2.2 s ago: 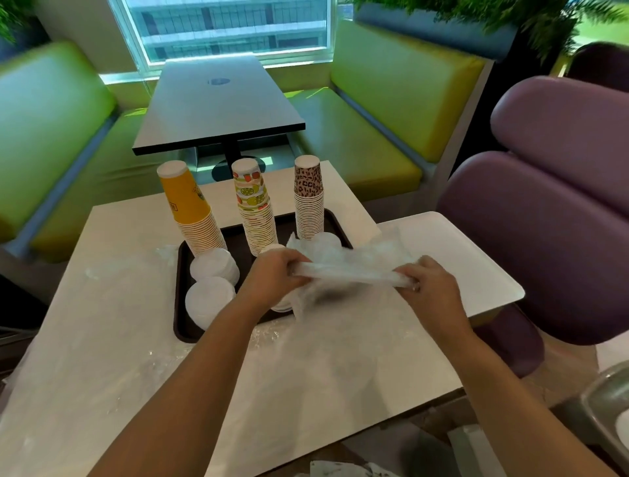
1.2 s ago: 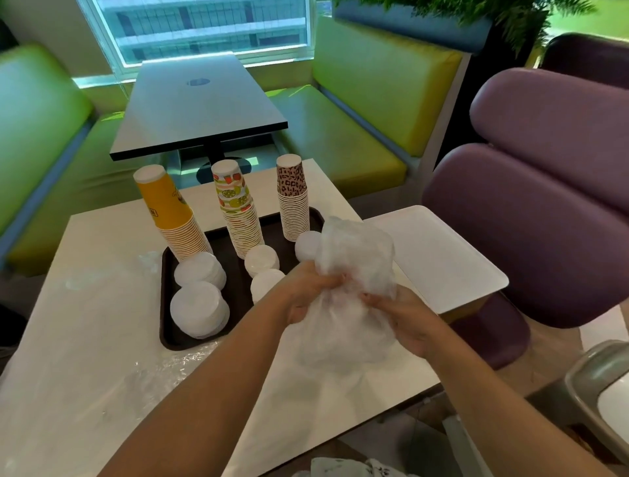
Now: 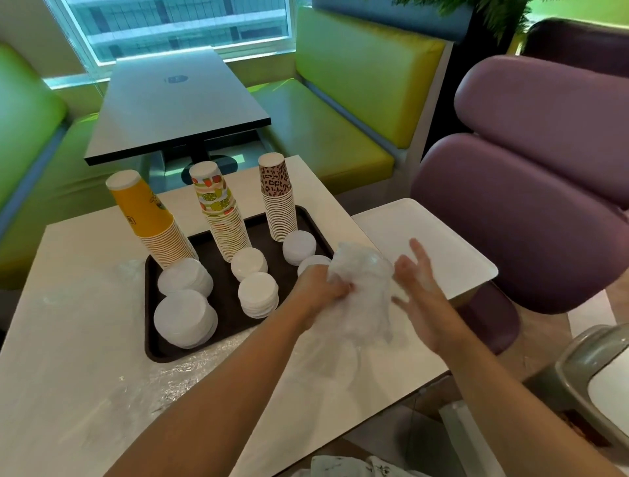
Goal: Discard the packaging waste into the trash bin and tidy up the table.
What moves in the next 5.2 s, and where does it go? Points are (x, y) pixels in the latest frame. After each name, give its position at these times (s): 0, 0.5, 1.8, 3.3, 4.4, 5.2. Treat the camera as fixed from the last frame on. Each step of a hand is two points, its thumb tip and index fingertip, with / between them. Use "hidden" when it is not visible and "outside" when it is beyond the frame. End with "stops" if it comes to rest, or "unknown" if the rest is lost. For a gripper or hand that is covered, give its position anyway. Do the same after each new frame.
translucent plastic bag: (360, 293) (377, 289) (582, 357) hidden hidden hidden
translucent plastic bag: hidden hidden hidden hidden (303, 375) (279, 395)
white swing lid of the trash bin: (610, 393) (610, 393) (610, 393) outside hidden hidden
left hand: (348, 287)/(349, 287) (349, 298)/(366, 280) (533, 329)/(542, 325) (591, 384)/(582, 385) (295, 342)/(286, 320) (285, 378)/(294, 318)
right hand: (389, 265)/(403, 237) (390, 293)/(367, 275) (601, 356)/(596, 350) (622, 368)/(614, 369) (321, 341)/(333, 300) (293, 296)/(269, 296)

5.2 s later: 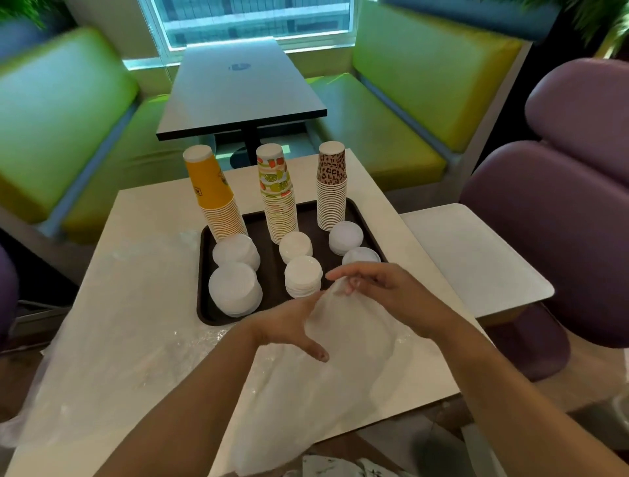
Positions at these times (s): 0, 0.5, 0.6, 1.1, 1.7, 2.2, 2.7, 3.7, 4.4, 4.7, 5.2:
translucent plastic bag: (324, 369) (354, 303) (347, 296) (384, 288) (390, 265) (390, 272) (402, 301) (477, 289) outside outside outside
left hand: (328, 356)/(341, 301) (347, 274)/(355, 243) (348, 244)/(356, 225) (391, 260)/(381, 217) (371, 272)/(375, 248) (361, 255)/(369, 255) (394, 295)/(395, 262) (459, 268)/(481, 268) outside outside outside
right hand: (349, 278)/(327, 274) (409, 263)/(390, 256) (388, 282)/(375, 280) (374, 267)/(386, 226) (414, 255)/(404, 241) (434, 238)/(391, 246) (399, 281)/(393, 266) (529, 261)/(478, 268) outside outside outside

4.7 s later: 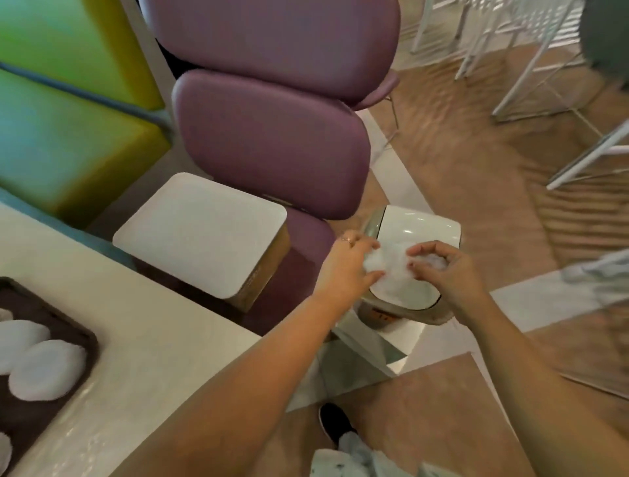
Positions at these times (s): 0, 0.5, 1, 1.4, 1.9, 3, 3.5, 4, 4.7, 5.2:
translucent plastic bag: (395, 268) (393, 285) hidden hidden hidden hidden hidden hidden hidden hidden
crinkly clear plastic sleeve with print: outside outside outside outside outside outside outside (125, 419) (132, 426) (150, 395)
white swing lid of the trash bin: (420, 246) (425, 228) (421, 242) (416, 256) stops
left hand: (381, 270)/(377, 243) (395, 311)/(390, 281) (395, 295)/(393, 279) (319, 262)/(321, 249) (84, 406)/(82, 385) outside outside outside outside outside
right hand: (406, 265)/(408, 256) (394, 279)/(394, 281) (395, 279)/(389, 281) (321, 243)/(314, 241) (99, 388)/(77, 366) outside outside outside/(131, 460) (97, 424)/(66, 383) outside

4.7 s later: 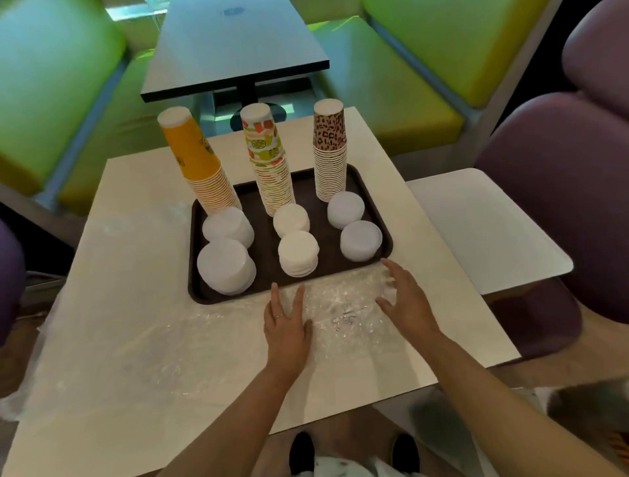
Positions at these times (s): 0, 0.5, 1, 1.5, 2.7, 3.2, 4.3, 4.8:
crinkly clear plastic sleeve with print: (352, 313) (380, 305) (385, 315) (384, 317) (456, 290) (539, 325) (615, 430) hidden
left hand: (310, 312)/(302, 279) (321, 323)/(290, 293) (349, 336)/(350, 304) (382, 321)/(354, 297) (472, 308)/(476, 261) (562, 327)/(558, 305) (625, 436)/outside (615, 434)/outside
right hand: (375, 297)/(380, 258) (331, 369)/(340, 309) (386, 322)/(377, 323) (394, 326)/(408, 334) (478, 314)/(519, 268) (602, 353)/(625, 335) outside outside

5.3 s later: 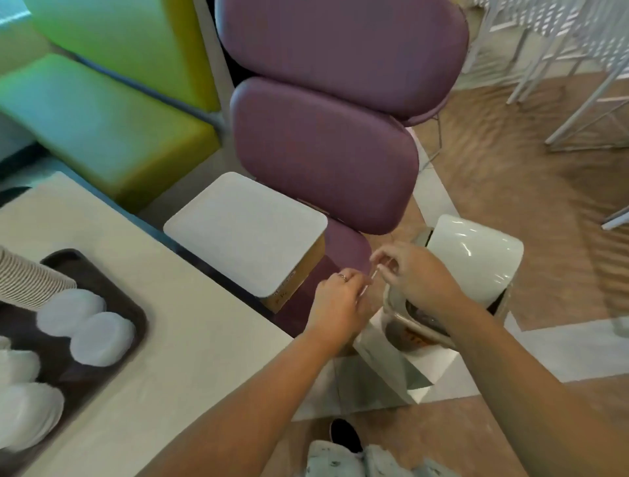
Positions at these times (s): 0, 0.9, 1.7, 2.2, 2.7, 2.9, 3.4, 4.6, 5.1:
thin clear plastic sleeve: outside outside outside outside (84, 452) (111, 439) outside (168, 407) (171, 352)
left hand: (369, 290)/(372, 279) outside outside outside outside/(60, 471) outside/(74, 470) outside (160, 412)/(148, 417) (183, 353)/(194, 334)
right hand: (378, 266)/(370, 261) outside/(21, 458) outside outside (115, 428)/(129, 357) (158, 408)/(148, 352) outside (181, 408)/(187, 349) (148, 364)/(186, 297)

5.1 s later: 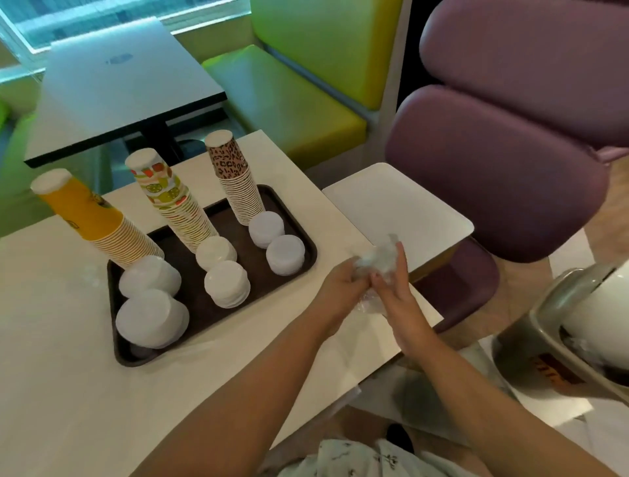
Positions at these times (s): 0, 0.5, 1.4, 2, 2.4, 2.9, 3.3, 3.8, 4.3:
thin clear plastic sleeve: (376, 270) (468, 275) (589, 333) (610, 347) hidden hidden hidden hidden hidden
white swing lid of the trash bin: (602, 317) (602, 317) outside outside outside hidden hidden hidden hidden
left hand: (377, 276)/(382, 267) (458, 282)/(457, 260) (581, 345)/(585, 334) (587, 333)/(602, 324) (492, 249)/(490, 229) (288, 303)/(278, 277) (249, 395)/(216, 358) (121, 386)/(69, 377) (73, 394)/(74, 369)
right hand: (371, 269)/(393, 236) (479, 280)/(477, 258) (602, 339)/(595, 335) (609, 325)/(592, 314) (503, 239)/(487, 222) (297, 308)/(283, 273) (266, 402)/(253, 361) (249, 353)/(231, 328) (213, 379)/(194, 352)

